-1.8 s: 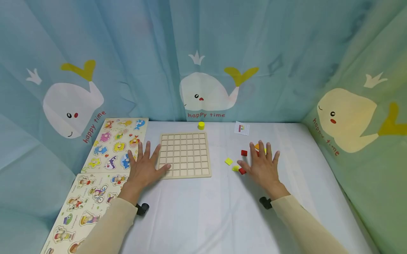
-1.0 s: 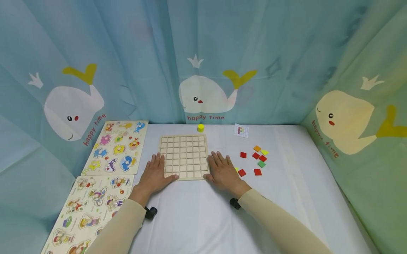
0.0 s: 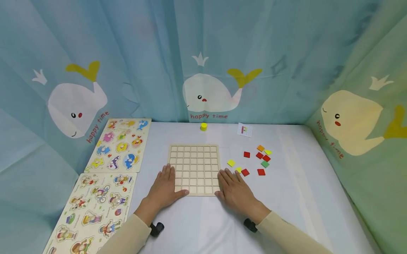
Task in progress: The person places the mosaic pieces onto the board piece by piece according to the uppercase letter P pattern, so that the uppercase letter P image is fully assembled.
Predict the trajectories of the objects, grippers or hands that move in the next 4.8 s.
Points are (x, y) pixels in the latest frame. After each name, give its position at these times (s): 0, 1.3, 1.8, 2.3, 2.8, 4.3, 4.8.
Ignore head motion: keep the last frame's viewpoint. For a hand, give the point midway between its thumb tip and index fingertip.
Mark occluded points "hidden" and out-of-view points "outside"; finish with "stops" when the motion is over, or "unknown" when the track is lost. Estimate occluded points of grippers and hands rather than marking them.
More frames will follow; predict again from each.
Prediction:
wooden grid board: (194, 169) (204, 180) (203, 178) stops
right hand: (225, 183) (238, 198) (236, 196) (235, 195) (236, 192) (245, 176) (244, 174)

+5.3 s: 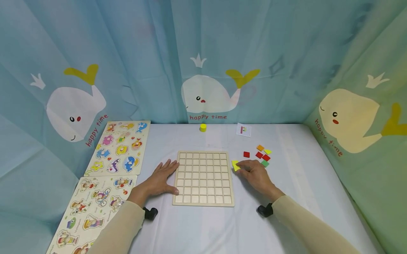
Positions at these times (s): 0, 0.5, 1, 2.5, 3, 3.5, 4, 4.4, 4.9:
yellow square tile: (237, 168) (236, 159) (225, 155) (211, 159) stops
right hand: (245, 169) (244, 160) (234, 156) (219, 160) (217, 162) (218, 163) (219, 159) (223, 157) (241, 152)

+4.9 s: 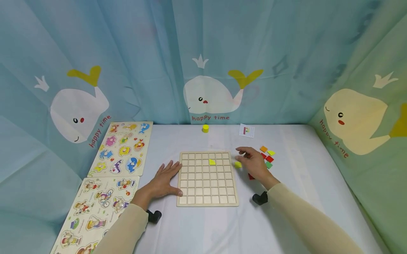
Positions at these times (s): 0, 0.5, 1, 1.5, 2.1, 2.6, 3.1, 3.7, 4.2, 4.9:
orange square tile: (263, 149) (263, 149) (263, 149) (263, 149) (263, 149) (263, 149) (262, 145) (252, 146) (237, 147) (214, 153)
right hand: (244, 154) (259, 153) (270, 150) (274, 146) (272, 148) (272, 150) (272, 146) (263, 146) (247, 148) (224, 154)

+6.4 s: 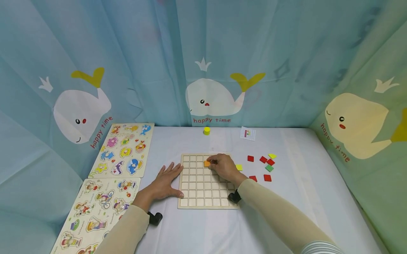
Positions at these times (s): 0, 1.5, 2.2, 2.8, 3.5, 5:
right hand: (215, 164) (217, 160) (241, 153) (269, 161) (275, 178) (279, 174)

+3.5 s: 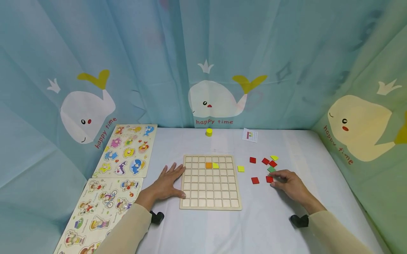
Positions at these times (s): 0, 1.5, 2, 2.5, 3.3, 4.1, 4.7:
red square tile: (270, 179) (272, 174) (270, 167) (257, 159) (225, 154) (206, 158) (203, 161)
right hand: (277, 180) (281, 175) (280, 167) (267, 160) (234, 155) (215, 158) (211, 162)

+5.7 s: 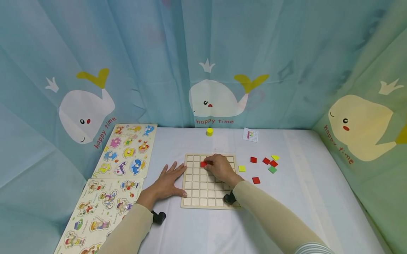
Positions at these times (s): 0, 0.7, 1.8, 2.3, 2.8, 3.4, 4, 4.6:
red square tile: (256, 181) (256, 181) (256, 181) (256, 181) (256, 181) (256, 177) (256, 174) (259, 168)
right hand: (212, 164) (215, 160) (252, 163) (265, 171) (263, 178) (265, 177) (265, 176) (268, 169)

